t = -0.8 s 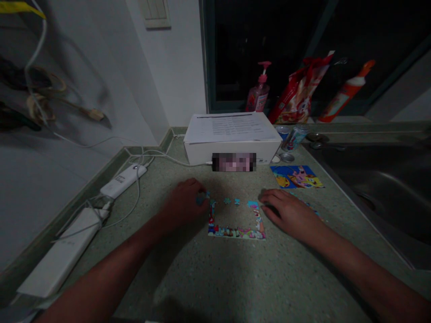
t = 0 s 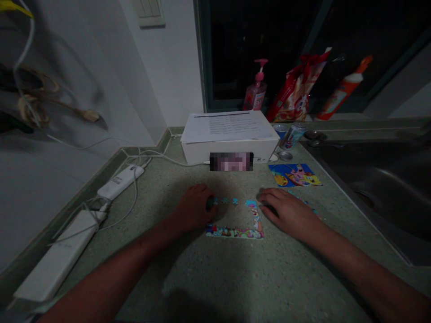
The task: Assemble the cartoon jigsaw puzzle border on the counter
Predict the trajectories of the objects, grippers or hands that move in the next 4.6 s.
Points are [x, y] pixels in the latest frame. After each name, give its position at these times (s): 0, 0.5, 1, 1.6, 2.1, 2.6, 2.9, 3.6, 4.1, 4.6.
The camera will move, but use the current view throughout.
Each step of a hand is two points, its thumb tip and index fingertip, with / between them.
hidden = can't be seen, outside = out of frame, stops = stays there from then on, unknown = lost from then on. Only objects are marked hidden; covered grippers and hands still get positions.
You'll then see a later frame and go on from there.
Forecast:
left hand: [213, 205]/[213, 201] [211, 207]/[212, 201] [208, 204]/[212, 203] [210, 203]/[213, 201] [202, 195]/[206, 194] [187, 188]/[189, 190] [188, 191]/[190, 192] [188, 194]/[189, 196] [191, 202]/[192, 199] [190, 202]/[192, 199]

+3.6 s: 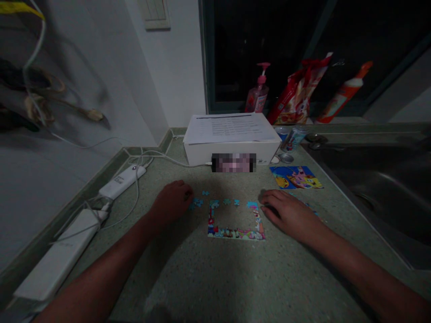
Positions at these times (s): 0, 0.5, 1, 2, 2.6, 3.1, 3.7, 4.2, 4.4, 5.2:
light blue puzzle piece: [191, 206] [193, 204] [194, 202] [194, 197] [193, 195] [213, 196] [220, 201] stops
left hand: [189, 194]/[190, 197] [192, 202]/[193, 199] [192, 203]/[194, 200] [190, 200]/[192, 196] [190, 196]/[194, 194] [210, 196]/[214, 195] [218, 198]/[221, 199] [219, 199]/[222, 200] [218, 198]/[223, 201] [207, 202]/[210, 203]

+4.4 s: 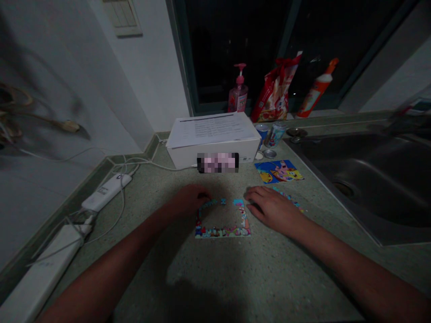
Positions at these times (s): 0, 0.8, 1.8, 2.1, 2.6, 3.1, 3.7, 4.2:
left hand: [206, 199]/[211, 201] [195, 204]/[198, 205] [197, 215]/[201, 215] [197, 214]/[201, 215] [200, 218]/[203, 217] stops
right hand: [250, 205]/[246, 204] [248, 201]/[245, 201] [212, 206]/[208, 200] stops

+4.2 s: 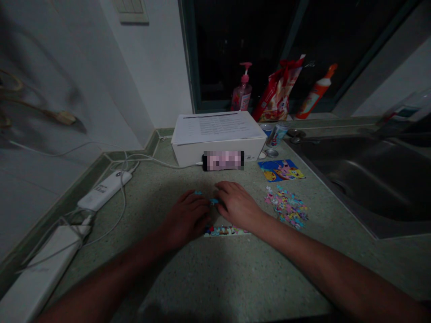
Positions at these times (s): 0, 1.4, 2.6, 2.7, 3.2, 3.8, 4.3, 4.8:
light blue puzzle piece: [220, 200] [220, 200] [220, 200] [220, 198] [225, 190] stops
left hand: [208, 216]/[210, 216] [199, 205]/[200, 209] [199, 205]/[201, 207] [199, 205]/[201, 207] [200, 205]/[202, 207] [199, 205]/[202, 207] [200, 206]/[204, 207] [209, 219]/[214, 211]
right hand: [218, 203]/[215, 199] [236, 190]/[231, 187] [222, 201]/[217, 196] [222, 201]/[217, 197] [229, 190]/[225, 188] [232, 202]/[229, 198] [227, 201]/[222, 199] [226, 202]/[223, 199]

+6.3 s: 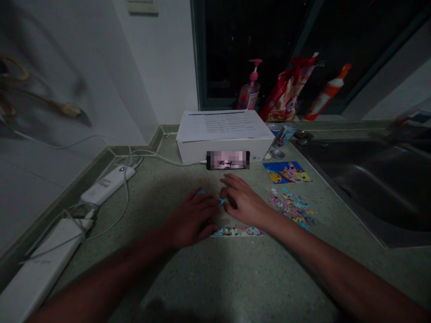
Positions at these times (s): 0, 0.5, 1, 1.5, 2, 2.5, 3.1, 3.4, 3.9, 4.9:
light blue puzzle piece: hidden hidden hidden hidden hidden hidden [187, 207] [185, 207] [206, 210] [230, 200]
left hand: [216, 227]/[219, 217] [207, 209]/[212, 207] [196, 197]/[200, 197] [189, 192]/[193, 190] [196, 203]/[197, 198] [186, 193]/[188, 193] [183, 209]/[185, 207] [182, 209]/[183, 207] [201, 208]/[201, 210] [201, 206]/[203, 206]
right hand: [228, 203]/[222, 201] [229, 201]/[221, 201] [242, 191]/[237, 188] [244, 190]/[240, 189] [247, 189]/[244, 189] [247, 190]/[245, 189] [247, 190]/[244, 189] [247, 190]/[244, 189] [230, 207]/[222, 202] [232, 203]/[228, 198]

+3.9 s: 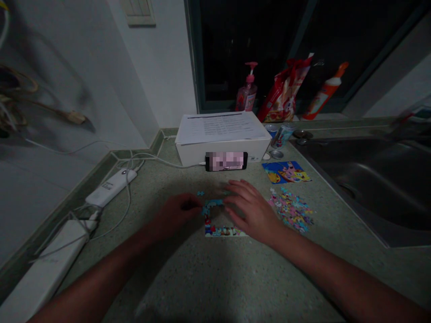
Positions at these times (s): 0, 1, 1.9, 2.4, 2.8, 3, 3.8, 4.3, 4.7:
light blue puzzle piece: [205, 211] [228, 201] [227, 202] [227, 202] [227, 201] [228, 199] [241, 187] hidden hidden
left hand: [200, 209]/[200, 210] [200, 207]/[202, 207] [203, 210]/[207, 210] [203, 210]/[207, 210] [202, 210]/[207, 210] [199, 207]/[204, 206] [190, 198]/[194, 196] [197, 204]/[203, 202] [198, 205]/[203, 202]
right hand: [228, 207]/[220, 203] [231, 203]/[226, 199] [230, 204]/[227, 200] [230, 204]/[227, 199] [230, 203]/[226, 200] [231, 201]/[228, 197] [242, 188]/[238, 185] [228, 194]/[225, 191] [229, 195]/[226, 192]

